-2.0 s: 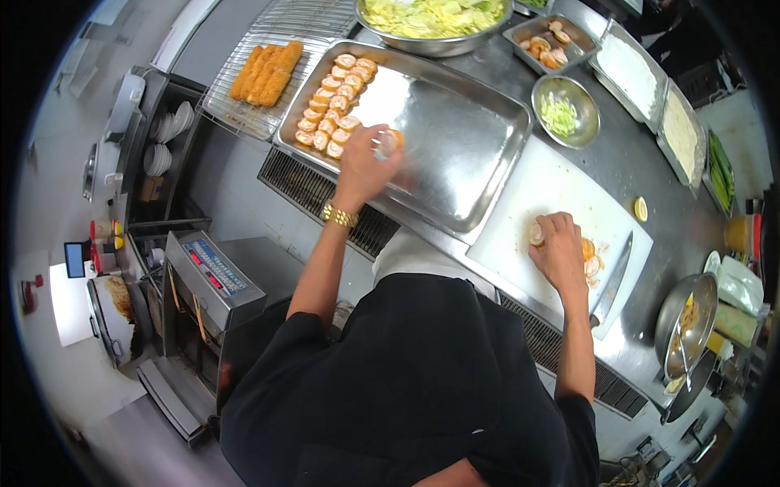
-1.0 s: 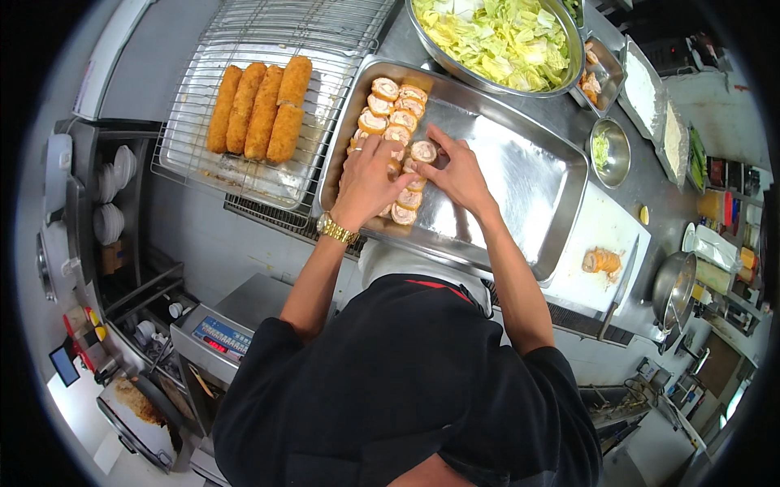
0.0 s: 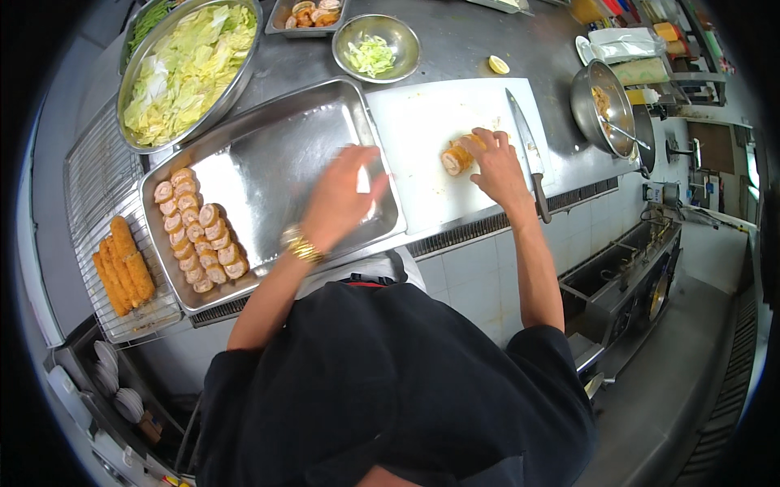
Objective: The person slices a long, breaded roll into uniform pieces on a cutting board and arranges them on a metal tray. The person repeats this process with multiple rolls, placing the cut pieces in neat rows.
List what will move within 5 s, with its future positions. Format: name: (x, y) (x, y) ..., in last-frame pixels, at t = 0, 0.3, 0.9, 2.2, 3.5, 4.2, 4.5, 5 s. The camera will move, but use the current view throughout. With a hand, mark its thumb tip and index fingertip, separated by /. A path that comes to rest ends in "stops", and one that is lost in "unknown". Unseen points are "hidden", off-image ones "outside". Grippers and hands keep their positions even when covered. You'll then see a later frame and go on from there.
round breaded roll slice: (452, 162) (382, 164) (219, 187) (206, 201) stops
round breaded roll slice: (459, 156) (460, 151) (345, 160) (206, 183) (203, 191) stops
round breaded roll slice: hidden hidden (457, 153) (457, 153) (461, 149) (307, 129) (215, 162) (201, 172)
left hand: (385, 181)/(376, 158) (451, 178)/(447, 153) (232, 187)/(212, 181) (222, 205)/(194, 189) (243, 259)/(193, 232) (205, 267)/(177, 270) (211, 261)/(178, 254) (258, 260)/(199, 237)
right hand: (480, 171)/(465, 143) (465, 165)/(454, 146) (347, 178)/(346, 146) (217, 191)/(226, 166) (477, 162)/(465, 138) (303, 149)/(303, 118) (211, 174)/(225, 152) (200, 168)/(223, 144)

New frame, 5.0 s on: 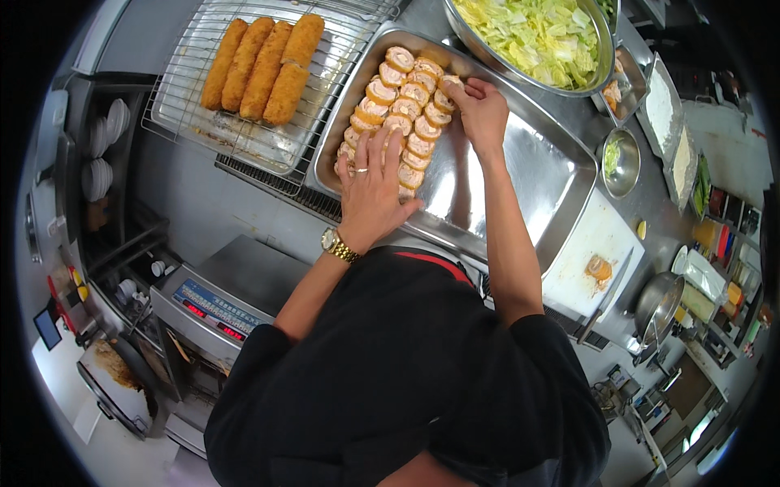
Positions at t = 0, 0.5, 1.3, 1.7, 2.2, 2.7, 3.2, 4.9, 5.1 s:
round breaded roll slice: (594, 265) (594, 265) (594, 265) (594, 265) (594, 265) (594, 265) (590, 260) (482, 110) (477, 102)
left hand: (418, 201)/(399, 133) (370, 148)/(352, 114) (364, 149)/(346, 120) (370, 146)/(354, 115) (446, 131)/(447, 85) (554, 262)/(574, 243) (574, 264)/(590, 250) (446, 126)/(448, 96) (440, 103)/(442, 81)
right hand: (450, 82)/(472, 85) (417, 179)/(424, 162) (421, 175)/(429, 148) (421, 176)/(428, 148) (479, 166)/(484, 145) (591, 292)/(609, 277) (589, 275)/(606, 257) (467, 118)/(487, 105) (461, 104)/(487, 87)

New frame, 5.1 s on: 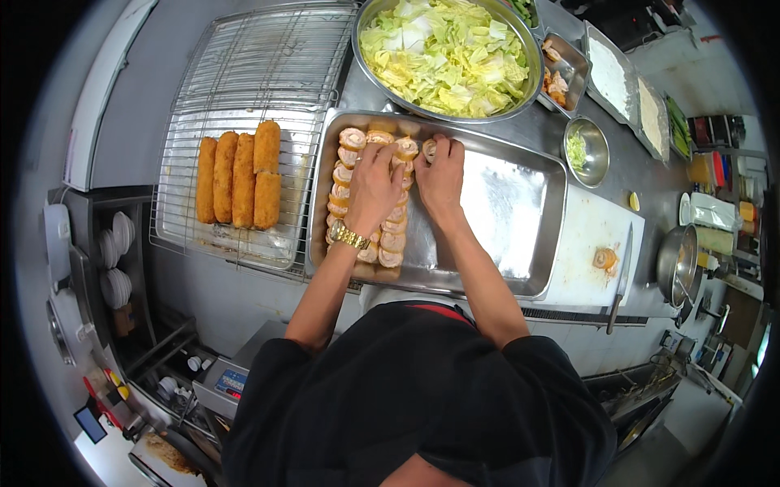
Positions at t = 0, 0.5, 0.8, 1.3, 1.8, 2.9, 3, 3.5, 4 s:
round breaded roll slice: (600, 258) (600, 258) (600, 258) (600, 258) (592, 248) (425, 154) stops
round breaded roll slice: hidden hidden hidden (606, 254) (597, 252) (533, 234) (501, 230) (423, 167) (423, 172)
left hand: (400, 163)/(395, 142) (400, 153)/(395, 130) (400, 147)/(392, 121) (536, 240)/(545, 216) (585, 258)/(594, 240) (435, 162)/(412, 136) (426, 160)/(401, 138) (395, 174)/(383, 156) (413, 182)/(414, 149)
right hand: (421, 154)/(438, 130) (426, 161)/(443, 137) (425, 159)/(442, 137) (603, 268)/(617, 249) (593, 260)/(598, 241) (527, 230)/(530, 208) (499, 228)/(498, 207) (427, 166)/(424, 147) (432, 172)/(438, 154)

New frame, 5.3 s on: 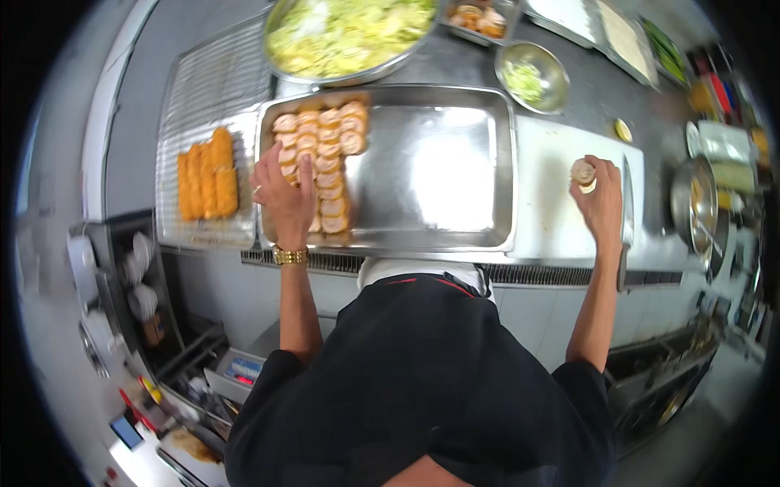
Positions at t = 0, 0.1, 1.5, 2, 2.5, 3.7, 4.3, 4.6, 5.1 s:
long breaded roll: (184, 186) (184, 186) (184, 186) (184, 186) (184, 186) (190, 181) (340, 169) (555, 221) (558, 198)
chef's knife with dark handle: (626, 222) (626, 222) (626, 222) (626, 222) (626, 222) (626, 222) (627, 208) (624, 210) (586, 205)
round breaded roll slice: (583, 173) (565, 166) (352, 151) (352, 151) (352, 151) (352, 151) hidden hidden hidden
round breaded roll slice: (587, 185) (587, 185) (566, 182) (349, 167) (353, 168) (353, 168) hidden hidden hidden
left hand: (312, 153)/(287, 137) (301, 167)/(276, 153) (333, 144)/(316, 129) (281, 198)/(264, 187) (242, 194)/(225, 187) (190, 172)/(190, 175) (348, 189)/(329, 158) (549, 232)/(541, 201) (555, 207)/(548, 182)
right hand: (585, 188)/(589, 165) (560, 179)/(570, 151) (550, 185)/(569, 173) (358, 181)/(358, 149) (373, 172)/(385, 140) (559, 205)/(567, 195) (617, 241)/(631, 236) (618, 240)/(629, 233) (594, 236)/(590, 237)

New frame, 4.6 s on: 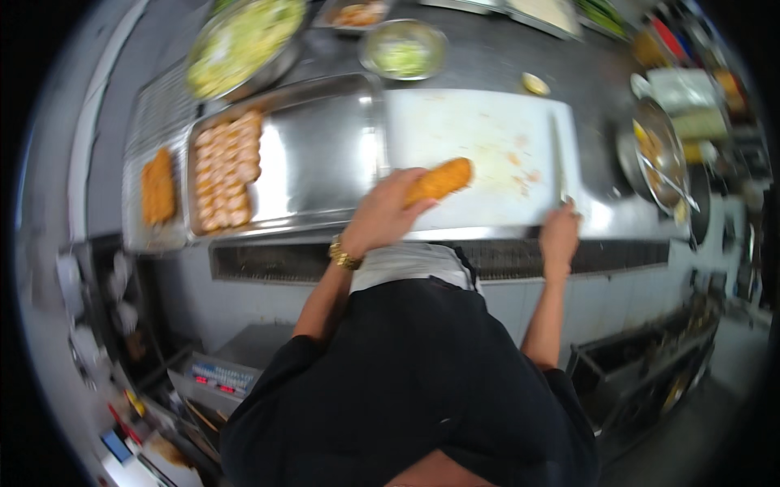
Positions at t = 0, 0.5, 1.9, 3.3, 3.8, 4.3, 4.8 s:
long breaded roll: (429, 186) (438, 165) (455, 171) (455, 171) (455, 169) (448, 172) (448, 173)
chef's knife with dark handle: (561, 178) (505, 177) (492, 167) (494, 178) (486, 176) (490, 188) (492, 188)
left hand: (432, 201)/(422, 172) (445, 177)/(433, 152) (467, 183)/(487, 164) (465, 179)/(481, 164) stops
right hand: (556, 212)/(571, 202) (515, 207)/(514, 211) (494, 213)/(500, 208) (496, 224)/(498, 221) (488, 222)/(490, 219) (494, 242)/(498, 238) (494, 227)/(497, 224)

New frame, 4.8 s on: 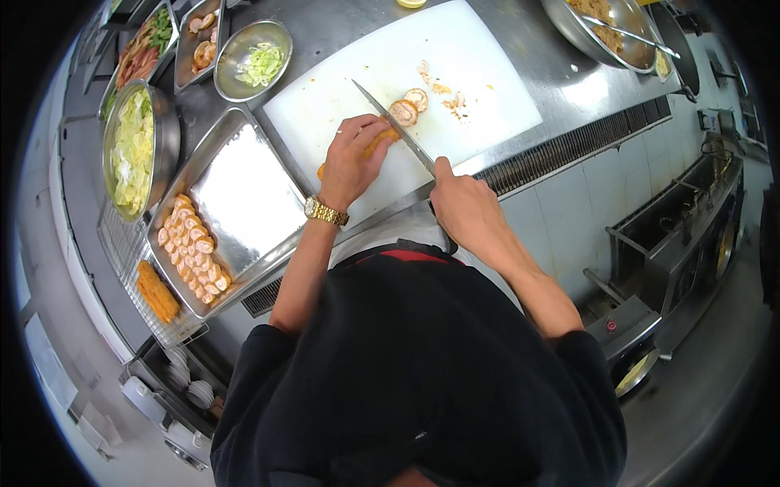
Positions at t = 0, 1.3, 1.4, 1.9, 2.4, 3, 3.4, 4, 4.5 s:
chef's knife with dark handle: (411, 142) (402, 145) (395, 137) (406, 153) (391, 144) (386, 141) (381, 136) (380, 142) (397, 164)
left hand: (385, 141)/(387, 125) (381, 146)/(379, 131) (380, 146)/(380, 130) (382, 144)/(379, 131) (377, 149)/(376, 135) (376, 146)/(375, 134) (374, 152)/(371, 136) stops
right hand: (436, 181)/(439, 175) (432, 190)/(437, 183) (430, 181)/(431, 175) (424, 188)/(430, 177) (428, 192)/(429, 185) (415, 184)/(419, 178) (407, 174)/(413, 166) (413, 187)/(415, 181) (420, 200)/(423, 193)

